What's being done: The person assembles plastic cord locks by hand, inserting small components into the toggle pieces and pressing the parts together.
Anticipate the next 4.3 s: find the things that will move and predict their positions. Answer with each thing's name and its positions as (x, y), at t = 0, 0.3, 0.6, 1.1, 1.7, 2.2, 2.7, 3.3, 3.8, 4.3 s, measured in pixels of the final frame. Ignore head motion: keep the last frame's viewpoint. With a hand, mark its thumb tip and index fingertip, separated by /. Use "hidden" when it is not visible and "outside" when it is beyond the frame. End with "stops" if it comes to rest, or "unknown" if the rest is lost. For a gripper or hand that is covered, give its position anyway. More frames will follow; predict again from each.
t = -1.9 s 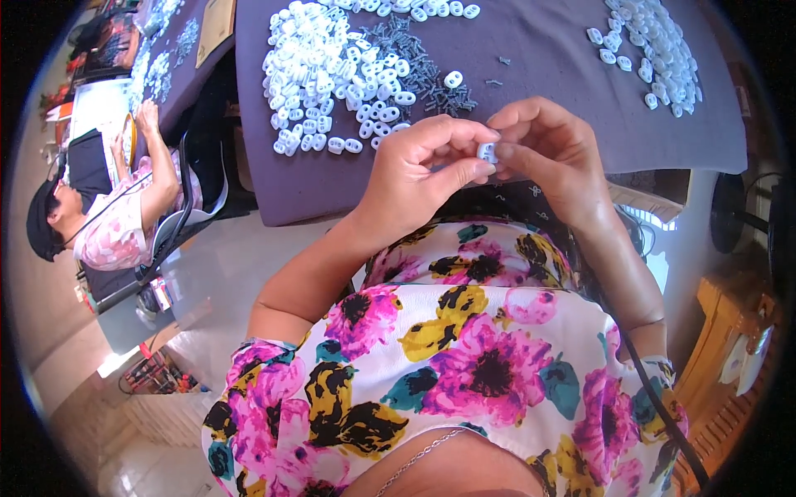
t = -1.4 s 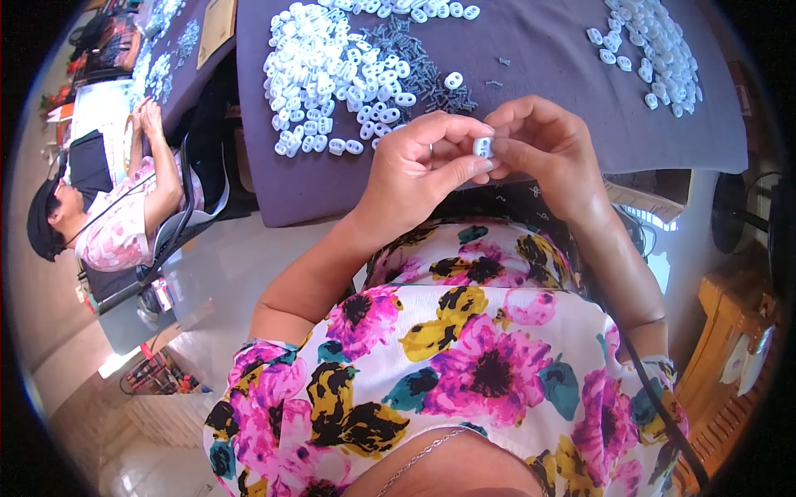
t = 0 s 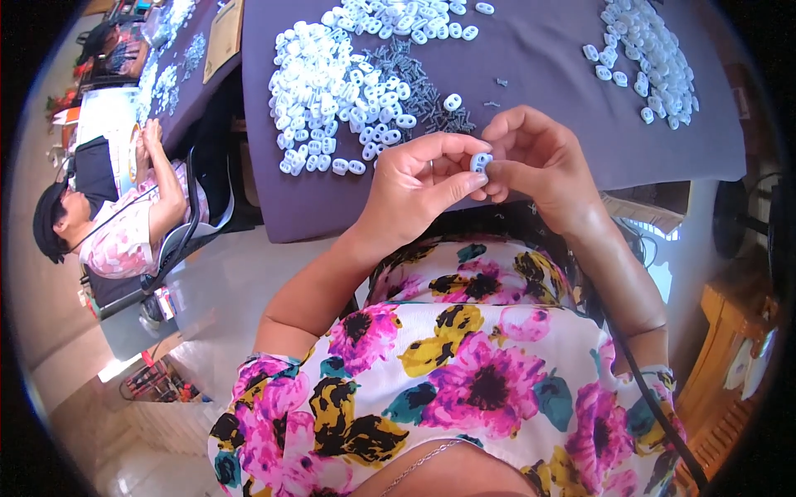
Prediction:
white plastic cord lock: (480, 163) (477, 156) (350, 137) (327, 174) (324, 160) hidden hidden hidden (332, 177) (332, 177)
white two-hole cord lock shell: (453, 102) (453, 102) (453, 102) (453, 102) (453, 102) (435, 96) (416, 91) (439, 121) (450, 120) (454, 124)
left hand: (479, 176)/(487, 151) (471, 167)/(479, 144) (352, 148)/(352, 123) (332, 179)/(329, 169) (330, 164)/(326, 150) (457, 106)/(454, 95) (410, 91)/(413, 80) (432, 124)/(438, 110) (447, 135)/(451, 102) (451, 138)/(451, 96)
right hand: (491, 164)/(489, 137) (488, 161)/(488, 132) (463, 272)/(432, 246) (461, 491)/outside (525, 253)/(522, 239) (493, 71)/(493, 66) (472, 85)/(462, 68) (458, 123)/(450, 110) (467, 126)/(461, 116) (469, 128)/(458, 123)

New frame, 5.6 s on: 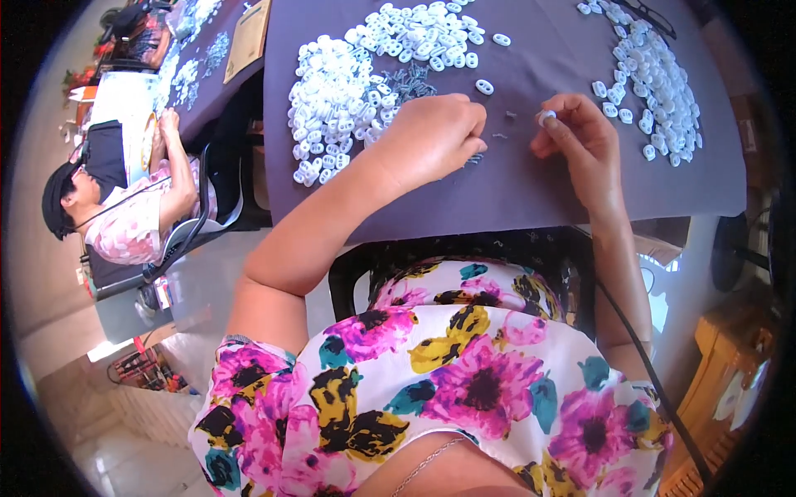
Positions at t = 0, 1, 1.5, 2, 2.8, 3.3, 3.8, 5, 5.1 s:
white two-hole cord lock shell: (546, 118) (503, 147) (486, 131) (467, 104) stops
small metal spring: hidden (487, 150) (462, 137) (432, 144) hidden hidden hidden hidden hidden
left hand: (479, 145)/(466, 136) (486, 149)/(489, 132) (457, 137)/(460, 122) (425, 152)/(427, 137) (413, 162)/(416, 148) (413, 162)/(414, 148) (406, 162)/(408, 149) (467, 168)/(474, 136) (468, 169)/(476, 136)
right hand: (548, 119)/(545, 110) (511, 148)/(502, 138) (499, 130)/(497, 116) (457, 23)/(456, 14) (428, 23)/(425, 19) (393, 42)/(394, 37) (393, 41)/(388, 42) (490, 162)/(485, 148) (490, 163)/(485, 149)

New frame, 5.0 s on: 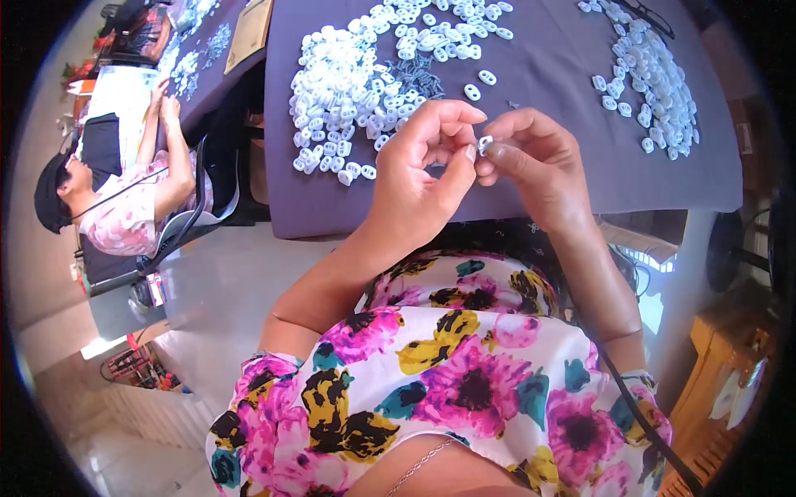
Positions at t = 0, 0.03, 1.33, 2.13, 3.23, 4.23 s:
white two-hole cord lock shell: (471, 92) (471, 92) (471, 92) (471, 92) (467, 132) (474, 135)
white cord lock plunger: (485, 145) (485, 145) (482, 138) (488, 133) (512, 121) (499, 127)
small metal spring: hidden hidden (476, 145) (480, 135) (501, 122) (489, 130)
left hand: (473, 151)/(480, 119) (473, 152)/(482, 120) (470, 144)/(481, 115) (470, 131)/(476, 104) (466, 136)/(474, 114) (471, 143)/(478, 121)
right hand: (495, 146)/(490, 133) (495, 147)/(490, 134) (492, 141)/(486, 130) (497, 134)/(494, 129) (519, 125)/(517, 114) (507, 131)/(502, 123)

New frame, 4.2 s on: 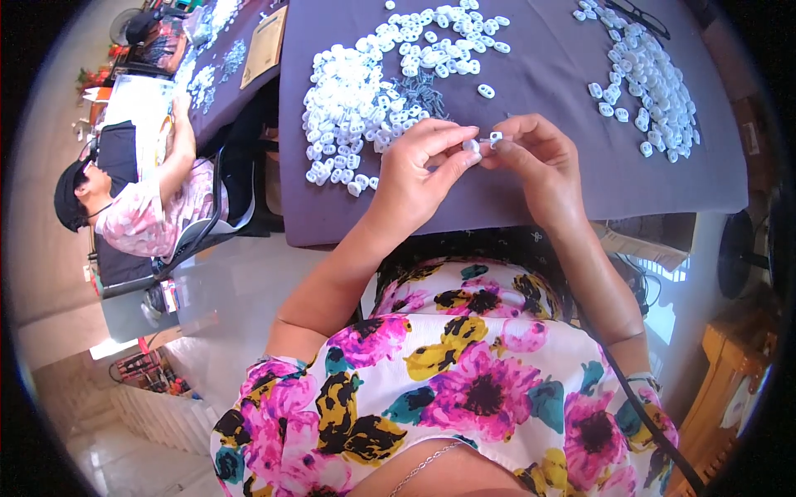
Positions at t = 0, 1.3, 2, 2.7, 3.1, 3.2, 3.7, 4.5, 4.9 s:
white cord lock plunger: (495, 138) (490, 143) (490, 145) (489, 143) (488, 146) (487, 147) (487, 149) (480, 150) (492, 137)
left hand: (469, 154)/(475, 133) (469, 163)/(471, 130) (468, 162)/(471, 134) (473, 154)/(477, 151) (473, 155)/(477, 150) (474, 155)/(477, 151) (474, 158)/(478, 153) (472, 155)/(477, 153) (474, 148)/(482, 136)
right hand: (502, 142)/(497, 134) (498, 145)/(493, 138) (497, 146)/(492, 139) (498, 146)/(493, 139) (495, 151)/(490, 144) (494, 151)/(489, 144) (494, 155)/(488, 145) (491, 155)/(489, 146) (498, 144)/(495, 139)

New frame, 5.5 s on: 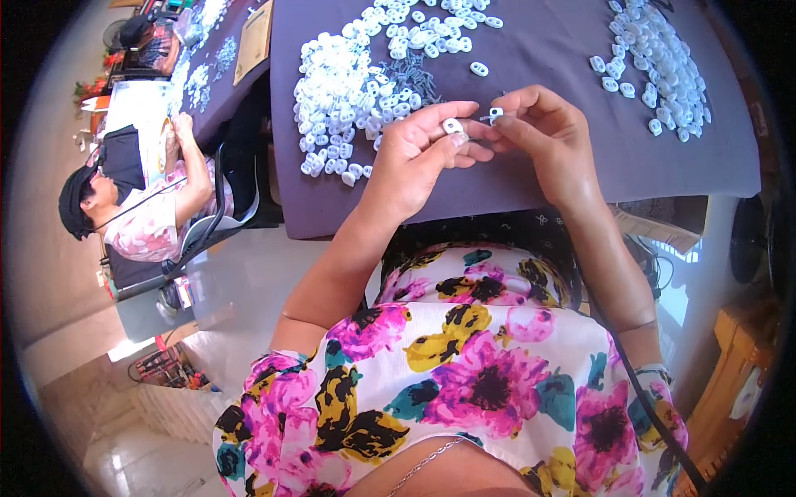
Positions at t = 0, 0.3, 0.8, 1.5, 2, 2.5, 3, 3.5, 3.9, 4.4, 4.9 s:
white cord lock plunger: (495, 114) (490, 120) (490, 123) (495, 116) (489, 122) (484, 126) (493, 118) (487, 124) stops
small metal spring: (485, 118) (479, 125) (478, 127) (484, 120) (477, 126) (472, 131) (482, 122) (476, 129) stops
left hand: (463, 135)/(471, 105) (458, 137)/(466, 111) (465, 139)/(473, 119) (456, 134)/(469, 120) (461, 143)/(465, 115) (461, 139)/(456, 119) (457, 132)/(457, 116) (465, 141)/(462, 116) (472, 145)/(468, 119) unknown
right hand: (504, 117)/(498, 111) (499, 122)/(495, 118) (495, 126)/(492, 119) (503, 119)/(499, 111) (496, 123)/(491, 116) (493, 126)/(488, 119) (502, 117)/(496, 112) (497, 124)/(491, 119) (492, 129)/(487, 122) stops

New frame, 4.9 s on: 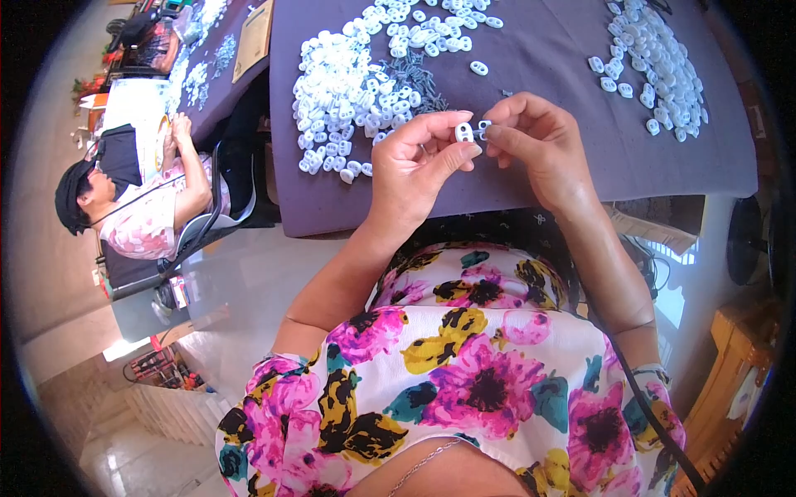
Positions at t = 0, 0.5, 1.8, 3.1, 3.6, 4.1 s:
white two-hole cord lock shell: (464, 133) (466, 137) (466, 160) (475, 177) (471, 193) (468, 181)
white cord lock plunger: (484, 127) (479, 135) (476, 164) (476, 180) (472, 199) (469, 186)
left hand: (472, 146)/(468, 118) (472, 149)/(468, 118) (465, 169)/(473, 125) (467, 177)/(483, 134) (469, 191)/(483, 140) (459, 181)/(471, 134)
right hand: (492, 129)/(489, 122) (486, 135)/(483, 129) (478, 169)/(469, 148) (469, 200)/(468, 179) (470, 211)/(466, 189) (467, 195)/(460, 183)

